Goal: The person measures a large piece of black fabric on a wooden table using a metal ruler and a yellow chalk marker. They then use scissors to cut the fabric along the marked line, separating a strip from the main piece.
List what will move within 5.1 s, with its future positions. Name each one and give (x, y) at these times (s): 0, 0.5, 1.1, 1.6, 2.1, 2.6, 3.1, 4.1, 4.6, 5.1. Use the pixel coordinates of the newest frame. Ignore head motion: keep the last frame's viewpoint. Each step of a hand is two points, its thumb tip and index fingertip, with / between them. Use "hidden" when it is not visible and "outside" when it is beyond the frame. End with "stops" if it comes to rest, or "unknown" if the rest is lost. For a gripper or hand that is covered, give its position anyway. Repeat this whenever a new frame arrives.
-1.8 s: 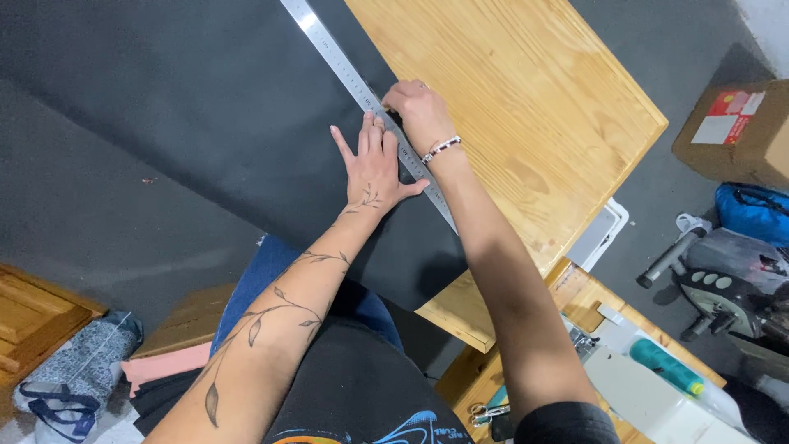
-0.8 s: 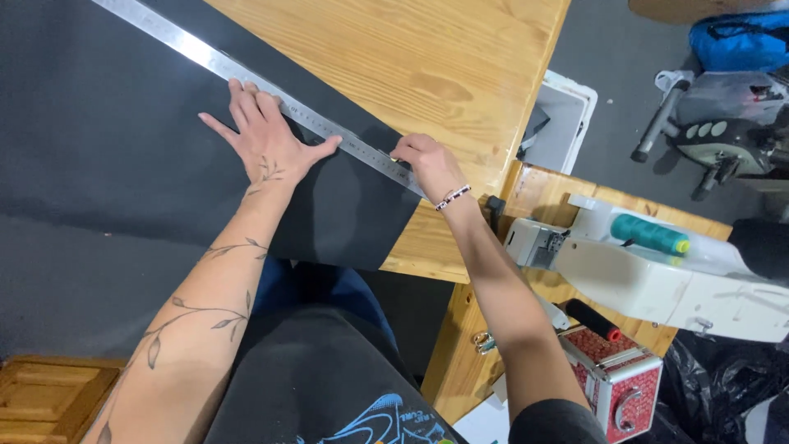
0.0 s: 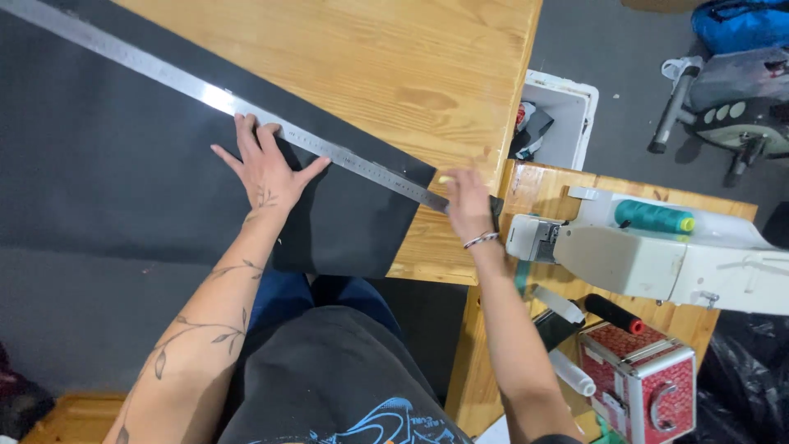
long metal ruler: (197, 90) (255, 71) (210, 23) (492, 164) stops
yellow chalk: (444, 179) (447, 164) (453, 124) (414, 197) (414, 197) hidden hidden hidden (442, 213) (418, 200)
large black fabric piece: (136, 160) (136, 160) (118, 136) (116, 161) (55, 200) (142, 104) (86, 115) (151, 84) (226, 86) (261, 89)
left hand: (329, 157)/(276, 128) (338, 138)/(294, 97) (177, 150)/(97, 135) (194, 133)/(160, 77) (207, 151)/(234, 145) outside (217, 237)/(242, 187) (293, 246)/(312, 191) (358, 258)/(386, 204) (410, 204)/(427, 163)
right hand: (449, 180)/(443, 174) (449, 168)/(449, 163) (464, 126)/(459, 121) (412, 203)/(423, 209) (243, 187)/(268, 198) (347, 242)/(393, 226) (372, 237)/(412, 251) (452, 209)/(460, 204) (438, 211)/(456, 207) (418, 200)/(427, 197)

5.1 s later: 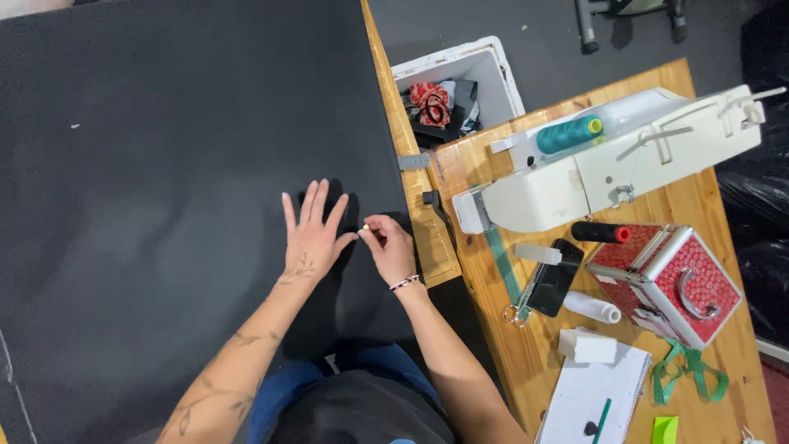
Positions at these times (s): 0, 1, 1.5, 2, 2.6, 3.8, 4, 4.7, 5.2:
large black fabric piece: (191, 210) (232, 202) (232, 202) (232, 202) (262, 193) (288, 222) (288, 223) (280, 222) (279, 226)
metal scissors: (525, 296) (524, 295) (503, 336) (221, 338) (130, 436) outside outside outside outside
left hand: (354, 237)/(345, 197) outside unknown
right hand: (360, 230)/(366, 223) (507, 313)/(511, 318) (460, 325)/(467, 341) (199, 372)/(219, 359) outside outside outside outside outside

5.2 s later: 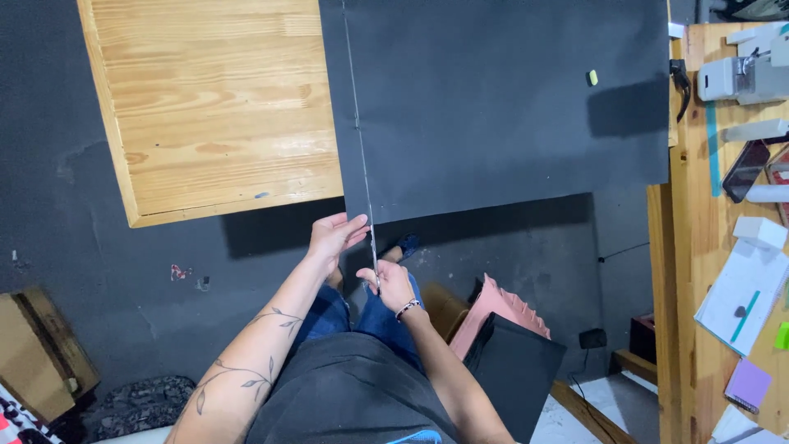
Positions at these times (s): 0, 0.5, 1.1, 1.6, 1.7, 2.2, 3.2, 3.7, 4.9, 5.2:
large black fabric piece: (496, 86) (494, 86) (490, 90) (484, 90) (483, 91) (485, 93) (474, 89) (472, 89) (466, 83) (461, 82)
metal scissors: (375, 253) (375, 249) (374, 247) (368, 239) (366, 239) (367, 242) (352, 232) (353, 231) (349, 219) (347, 223)
left hand: (369, 216)/(362, 216) (370, 228)/(364, 227) (368, 239)/(363, 236) (363, 251)/(360, 247) (361, 251)/(358, 248) (351, 196)/(345, 204) (340, 212)/(337, 215) (343, 219)/(342, 221) (334, 187)/(327, 187) (332, 191)/(323, 191)
right hand: (355, 267)/(374, 287) (356, 263)/(371, 282) (355, 259)/(373, 278) (367, 259)/(366, 278) (366, 258)/(365, 280) (353, 264)/(367, 286) (337, 245)/(353, 265) (336, 246)/(355, 266) (332, 234)/(349, 253) (329, 242)/(353, 261)

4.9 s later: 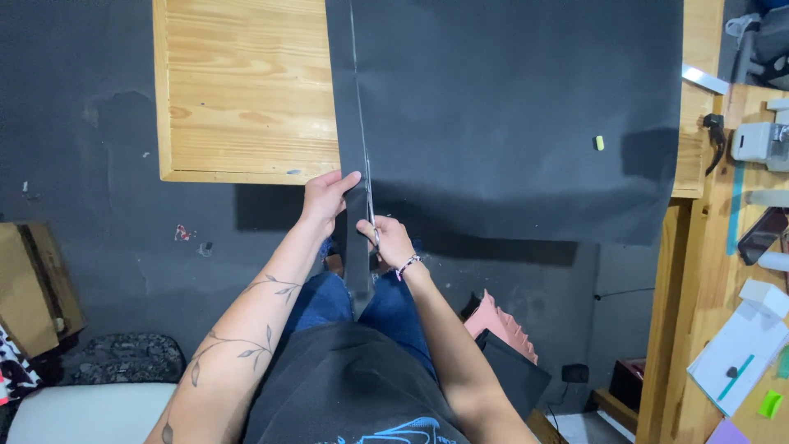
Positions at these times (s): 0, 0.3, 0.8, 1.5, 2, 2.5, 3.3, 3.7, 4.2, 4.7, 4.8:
large black fabric piece: (505, 99) (500, 95) (490, 95) (489, 75) (484, 77) (480, 74) (475, 74) (470, 75) (463, 72) (461, 67) (459, 64)
metal scissors: (371, 210) (368, 213) (358, 202) (359, 201) (353, 193) (348, 184) (345, 174) (342, 182) (337, 169) stops
left hand: (363, 175)/(354, 175) (360, 179)/(350, 178) (352, 197)/(346, 194) (349, 149)/(338, 150) (344, 159)/(335, 161) (342, 174)/(336, 174) (329, 135)/(322, 137) (327, 144)/(320, 146) (326, 154)/(320, 155) (315, 113)/(309, 123) (314, 104)/(308, 111)
right hand: (351, 222)/(364, 243) (347, 228)/(367, 252) (339, 216)/(355, 240) (344, 219)/(356, 241) (334, 208)/(354, 231) (333, 197)/(350, 224) (327, 191)/(345, 217) (324, 199)/(347, 222) (320, 178)/(340, 209) (316, 192)/(341, 213) (319, 193)/(340, 215)

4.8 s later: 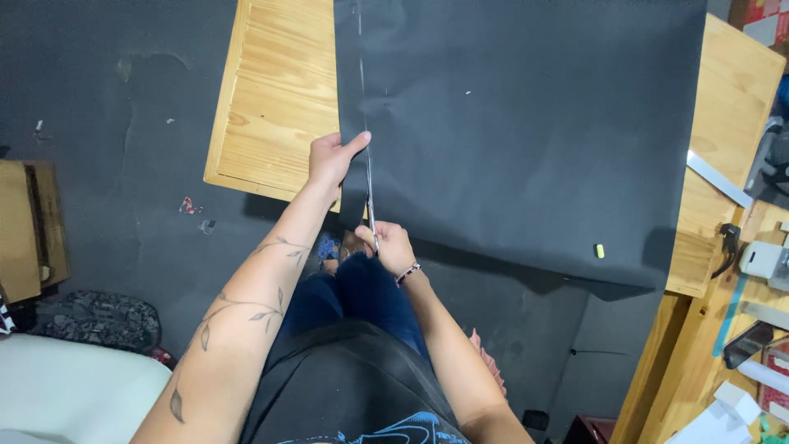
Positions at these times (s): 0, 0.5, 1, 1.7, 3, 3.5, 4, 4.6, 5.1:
large black fabric piece: (515, 136) (514, 132) (516, 124) (513, 124) (507, 121) (508, 122) (511, 119) (511, 129) (510, 123)
metal scissors: (371, 210) (368, 189) (367, 178) (364, 185) (354, 137) (353, 138) (352, 121) (349, 94) (346, 91)
black fabric strip: hidden hidden hidden hidden (330, 188) (333, 177) (334, 163) (327, 145) (325, 144)
left hand: (366, 139)/(357, 141) (356, 150)/(347, 151) (353, 155)/(344, 158) (355, 123)/(342, 128) (334, 99)/(330, 105) (333, 101)/(327, 106) (340, 102)/(337, 106) (335, 55)/(326, 65) (328, 54)/(322, 62)
right hand: (351, 226)/(366, 251) (350, 203)/(362, 232) (350, 191)/(361, 222) (341, 199)/(360, 222) (335, 153)/(350, 182) (331, 150)/(350, 177) (329, 136)/(350, 165) (327, 108)/(347, 143) (320, 114)/(344, 142)

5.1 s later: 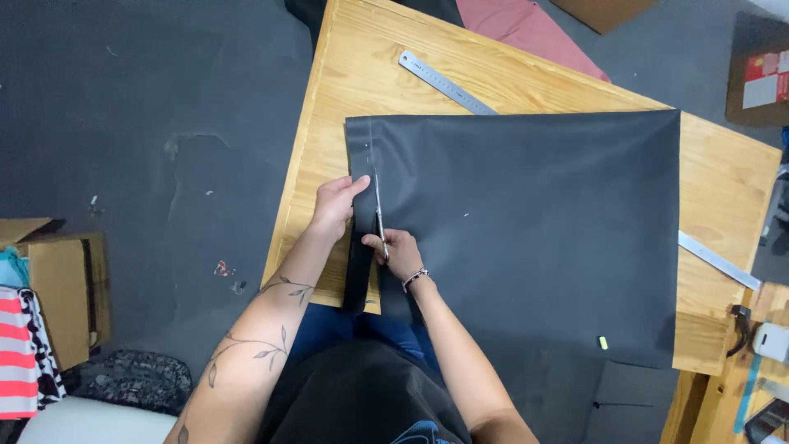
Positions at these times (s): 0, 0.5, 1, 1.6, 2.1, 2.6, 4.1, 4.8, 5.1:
metal scissors: (380, 216) (375, 197) (375, 201) (373, 185) (374, 180) (373, 161) (436, 184) stops
black fabric strip: (360, 253) (356, 251) (354, 254) (351, 247) (351, 246) (351, 248) (381, 263) (423, 277) (510, 262)
left hand: (364, 181)/(356, 182) (366, 181)/(360, 181) (363, 140)/(352, 147) (354, 128)/(350, 131) (353, 129)/(347, 132) (352, 129)/(347, 133) (406, 249)/(399, 212) (470, 250)/(471, 244) (531, 206)/(526, 201)
right hand: (359, 237)/(379, 257) (356, 213)/(376, 239) (356, 219)/(376, 240) (356, 195)/(369, 220) (355, 192)/(373, 216) (354, 180)/(374, 204) (447, 182)/(450, 180) (595, 252)/(597, 256) (530, 277)/(532, 270)

